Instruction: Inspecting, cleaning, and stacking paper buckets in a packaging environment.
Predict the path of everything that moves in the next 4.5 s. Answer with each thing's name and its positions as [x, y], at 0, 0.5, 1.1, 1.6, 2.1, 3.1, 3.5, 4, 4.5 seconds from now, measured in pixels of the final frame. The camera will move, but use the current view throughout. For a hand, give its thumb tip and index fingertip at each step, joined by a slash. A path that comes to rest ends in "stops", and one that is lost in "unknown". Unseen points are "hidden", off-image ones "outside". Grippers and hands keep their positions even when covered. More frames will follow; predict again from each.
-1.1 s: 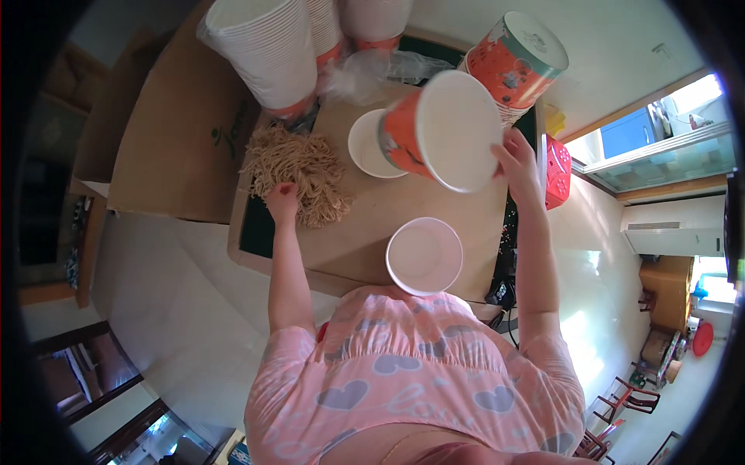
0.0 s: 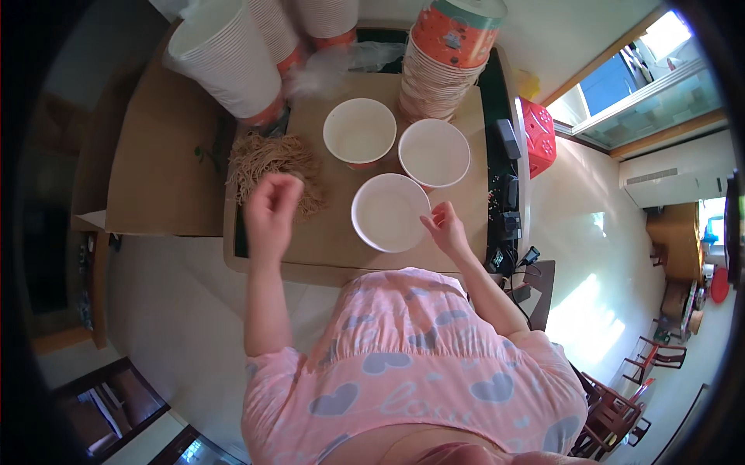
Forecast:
orange paper bucket with white inside: [391, 213] [391, 211] [391, 211] [378, 232] [371, 225] [395, 211] [395, 212] [390, 220] [386, 229]
piece of tan twine: hidden [399, 277] [383, 253] hidden hidden hidden hidden hidden hidden
left hand: [296, 184]/[296, 186] [380, 291]/[380, 287] [361, 261]/[364, 260] [383, 249]/[381, 244] [384, 242]/[382, 232] [407, 231]/[408, 219] [405, 236]/[408, 223] [413, 238]/[415, 229] [417, 234]/[414, 234]
right hand: [425, 217]/[435, 214] [428, 229]/[420, 241] [423, 240]/[417, 251] [410, 254]/[405, 256] [402, 259]/[401, 255] [426, 233]/[419, 231] [422, 232]/[416, 238] [421, 234]/[415, 238] [425, 232]/[423, 240]

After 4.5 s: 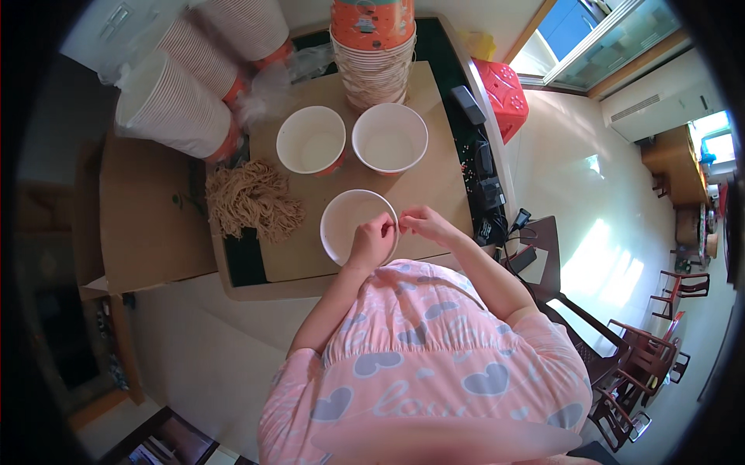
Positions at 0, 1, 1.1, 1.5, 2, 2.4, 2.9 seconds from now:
orange paper bucket with white inside: [359, 228] [371, 239] [369, 237] [364, 230] [367, 228] stops
left hand: [392, 225]/[390, 226] [390, 233]/[387, 231] [390, 236]/[386, 235] [391, 247]/[400, 241] [398, 243]/[397, 240] [393, 231]/[395, 236] [390, 229]/[394, 230]

